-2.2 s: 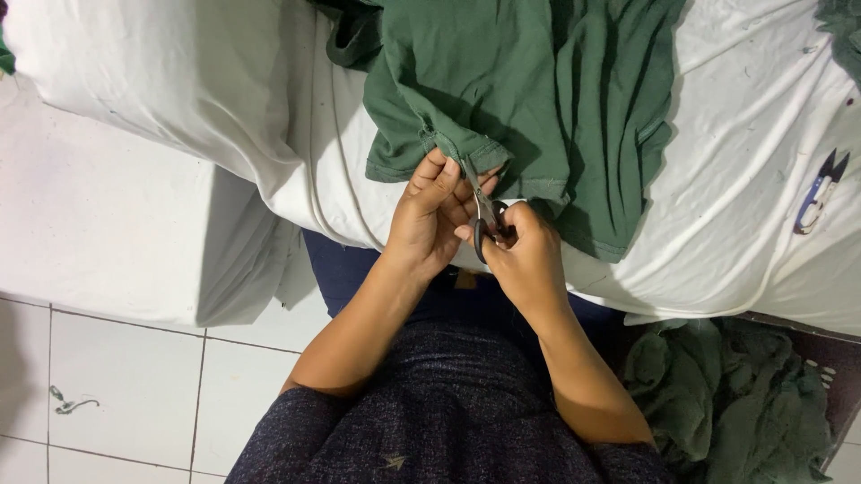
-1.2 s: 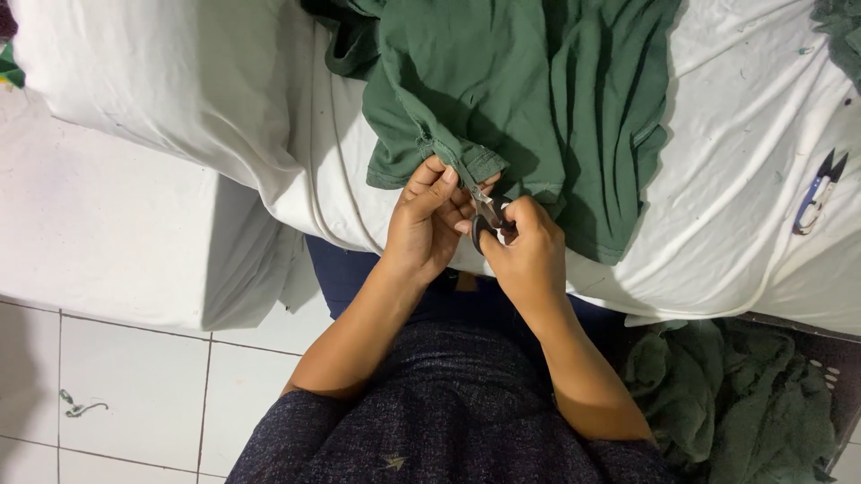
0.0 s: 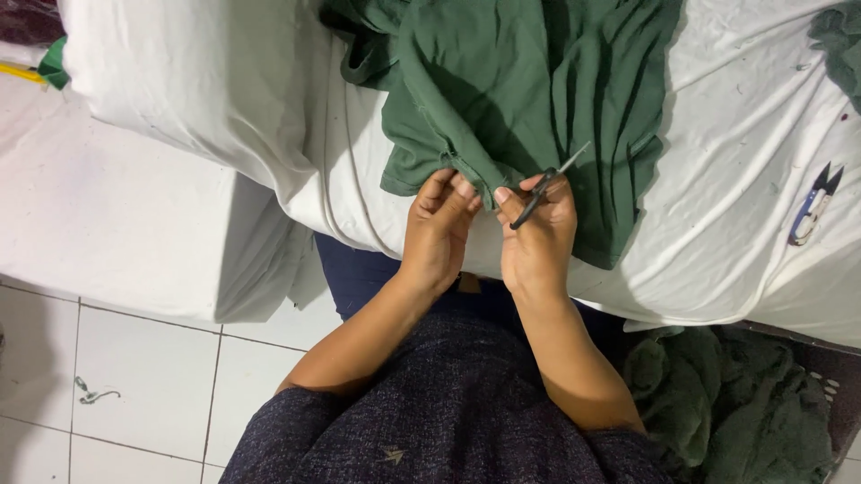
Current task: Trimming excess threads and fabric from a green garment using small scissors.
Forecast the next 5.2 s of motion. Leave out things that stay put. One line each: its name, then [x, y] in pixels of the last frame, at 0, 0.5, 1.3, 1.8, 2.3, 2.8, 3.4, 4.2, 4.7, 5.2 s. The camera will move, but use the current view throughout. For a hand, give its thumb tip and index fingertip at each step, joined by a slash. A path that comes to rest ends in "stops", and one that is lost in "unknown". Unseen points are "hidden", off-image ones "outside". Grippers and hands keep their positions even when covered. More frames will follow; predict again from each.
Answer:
small black-handled scissors: [549, 180] [545, 192] [548, 180] [507, 185] [528, 175] [530, 194] [487, 171] [471, 199] [509, 214] [480, 227]
left hand: [468, 184]/[462, 170] [441, 171]/[439, 165] [449, 176]/[446, 165] [450, 179]/[446, 166] [442, 169]/[438, 170] [444, 170]/[430, 164] [441, 176]/[434, 182] [470, 186]/[470, 186] [447, 173]/[449, 174] [441, 178]/[444, 183]
right hand: [497, 190]/[524, 191] [520, 187]/[547, 193] [508, 169]/[539, 172] [486, 178]/[508, 175] [480, 190]/[505, 177] [501, 204]/[534, 197] [476, 173]/[513, 164] [477, 196]/[501, 190] [490, 239]/[512, 233] [471, 250]/[486, 256]

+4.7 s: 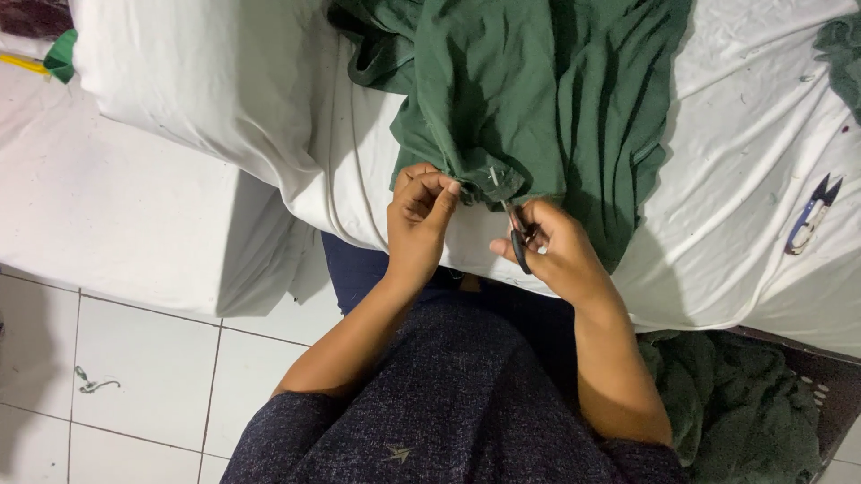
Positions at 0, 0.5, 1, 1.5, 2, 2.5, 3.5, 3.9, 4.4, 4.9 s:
green garment: [533, 108] [534, 106] [532, 102] [531, 101] [531, 97] [533, 97] [534, 112] [537, 112] [537, 116] [540, 126]
small black-handled scissors: [513, 218] [484, 230] [491, 216] [491, 207] [542, 186] [487, 144] [536, 124] [528, 156] [513, 158] [576, 161]
left hand: [453, 177]/[455, 178] [448, 182]/[450, 187] [449, 185]/[450, 188] [448, 187]/[450, 190] [475, 214]/[476, 218] [444, 125]/[432, 122] [460, 201]/[464, 166] [480, 186]/[484, 173] [482, 201]/[487, 200] [453, 199]/[464, 194]
right hand: [494, 243]/[515, 237] [474, 252]/[489, 259] [478, 241]/[495, 241] [487, 233]/[508, 232] [512, 214]/[531, 192] [477, 158]/[513, 132] [512, 141]/[547, 124] [500, 160]/[548, 149] [481, 180]/[529, 160] [532, 168]/[560, 165]

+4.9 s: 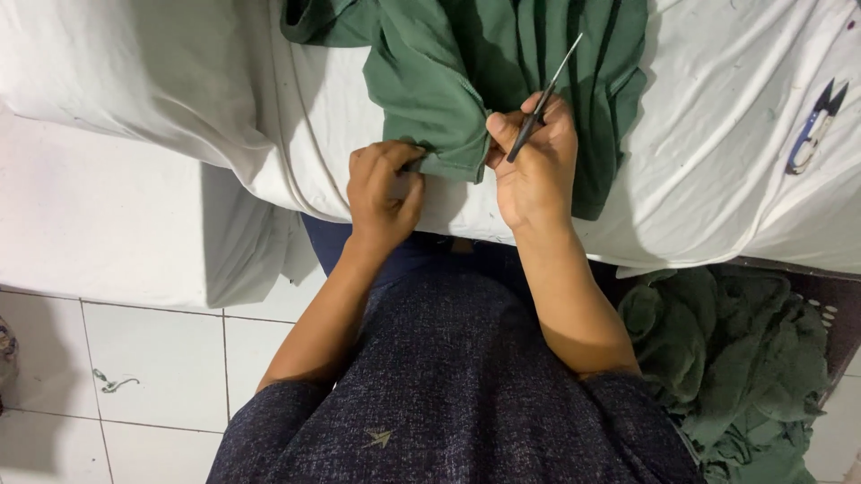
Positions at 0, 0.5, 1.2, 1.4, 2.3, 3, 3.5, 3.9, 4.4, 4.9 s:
small black-handled scissors: [543, 101] [544, 108] [543, 139] [585, 170] [536, 131] [546, 116] [545, 116] [547, 116] [534, 186] [484, 207]
left hand: [415, 160]/[422, 153] [454, 164]/[420, 112] [445, 156]/[418, 120] [441, 159]/[411, 118] [431, 159]/[416, 123] [466, 161]/[468, 161] [479, 168]/[473, 165] [463, 160]/[466, 167] stops
right hand: [496, 114]/[527, 107] [492, 123]/[526, 119] [494, 130]/[538, 121] [532, 194]/[565, 158] [494, 140]/[532, 135] [497, 141]/[526, 126] [495, 144]/[519, 128] [497, 142]/[518, 123] [493, 198]/[509, 191] [469, 233]/[472, 254]

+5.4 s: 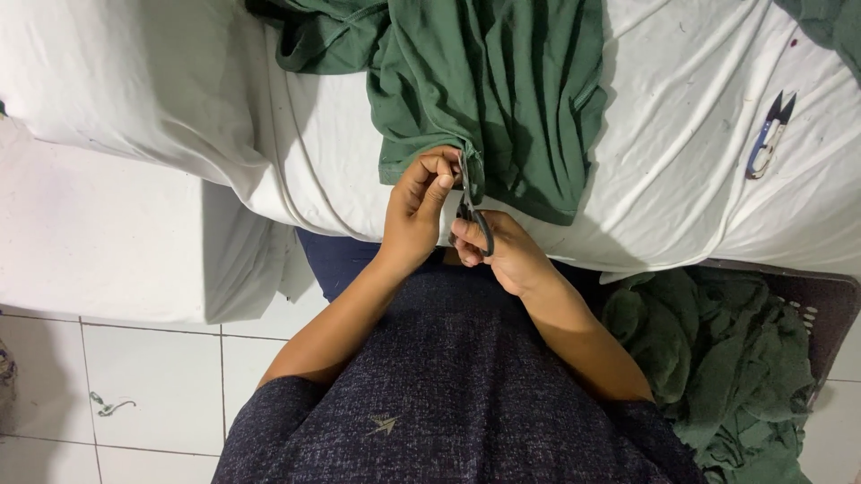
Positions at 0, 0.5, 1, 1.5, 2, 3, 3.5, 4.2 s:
small black-handled scissors: [468, 204] [491, 201] [506, 138] [538, 140] [557, 154] [503, 192] [483, 204] [475, 207]
left hand: [446, 170]/[448, 184] [444, 180]/[448, 192] [422, 190]/[409, 157] [422, 178]/[446, 202] [436, 183]/[427, 173] [424, 181]/[391, 142] [428, 184]/[393, 137] [434, 184]/[393, 129]
right hand: [452, 217]/[458, 245] [464, 219]/[474, 233] [488, 153]/[519, 139] [498, 157]/[528, 148] [515, 165]/[551, 158] [478, 216]/[515, 159] [481, 220]/[509, 204] [484, 229]/[506, 210]

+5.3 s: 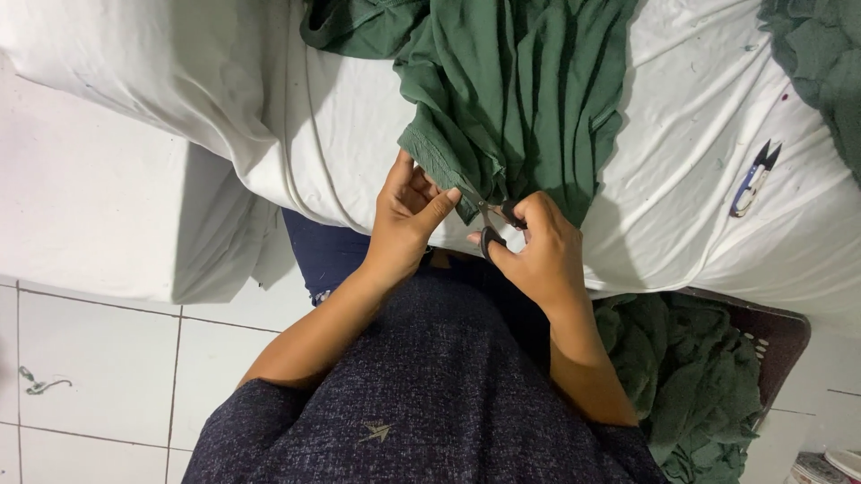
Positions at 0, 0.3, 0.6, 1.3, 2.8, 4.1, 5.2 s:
green garment: [509, 81] [510, 78] [509, 78] [509, 81] [509, 80] outside [542, 60]
small black-handled scissors: [488, 214] [491, 213] [490, 212] [488, 215] [519, 202] outside [499, 170]
left hand: [444, 195]/[414, 144] [447, 196]/[419, 142] [448, 197]/[418, 143] [449, 186]/[424, 130] [445, 190]/[422, 141] [454, 237]/[455, 238] [414, 176]/[407, 127]
right hand: [481, 233]/[517, 225] [489, 238]/[518, 226] [491, 236]/[518, 229] [484, 238]/[517, 227] [485, 217]/[529, 205] [452, 24]/outside [461, 185]/[506, 154]

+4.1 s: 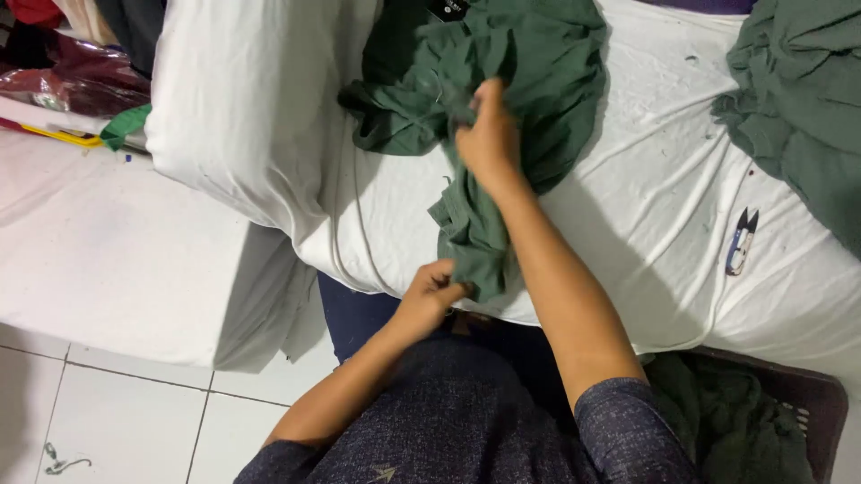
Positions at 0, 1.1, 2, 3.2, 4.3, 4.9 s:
green garment: [495, 102] [535, 149] [542, 149] [535, 135] [522, 163] [520, 163]
small black-handled scissors: [464, 110] [508, 230] [514, 278] [537, 266] [539, 266] [551, 238]
left hand: [473, 288]/[474, 288] [438, 238]/[432, 201] [471, 224]/[463, 203] [413, 100]/[417, 107] [417, 198]/[401, 165] [439, 215]/[432, 204]
right hand: [465, 128]/[478, 97] [477, 242]/[513, 217] [486, 275]/[510, 264] [510, 262]/[534, 253] [527, 279]/[546, 266] [527, 252]/[548, 242]

